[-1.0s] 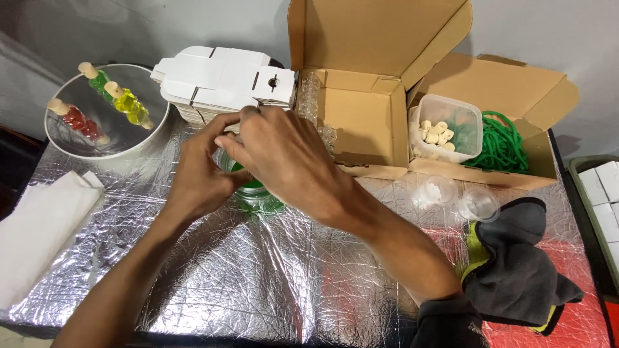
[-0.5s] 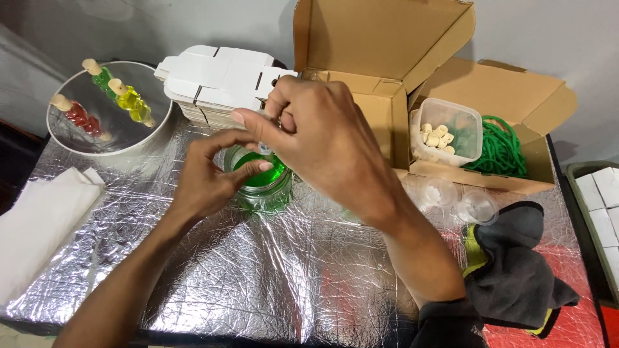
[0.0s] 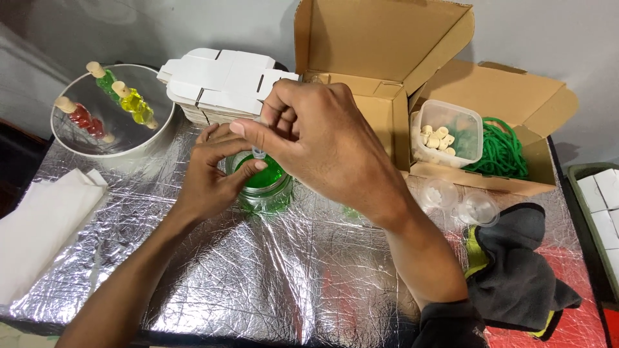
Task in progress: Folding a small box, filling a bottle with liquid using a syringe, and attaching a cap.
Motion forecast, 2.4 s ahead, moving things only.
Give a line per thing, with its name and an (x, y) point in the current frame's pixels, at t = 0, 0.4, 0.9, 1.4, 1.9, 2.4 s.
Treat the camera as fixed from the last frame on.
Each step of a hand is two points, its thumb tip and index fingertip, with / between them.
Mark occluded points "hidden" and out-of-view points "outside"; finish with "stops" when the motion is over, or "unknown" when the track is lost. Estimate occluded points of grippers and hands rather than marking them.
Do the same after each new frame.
left hand: (267, 164)/(265, 144) (265, 161)/(267, 147) (265, 162)/(266, 153) (264, 162)/(265, 154) (268, 163)/(266, 148) (267, 161)/(244, 107)
right hand: (241, 130)/(266, 141) (248, 134)/(257, 135) (247, 142)/(270, 172) (245, 146)/(252, 152) (252, 151)/(253, 156) (257, 153)/(257, 150)

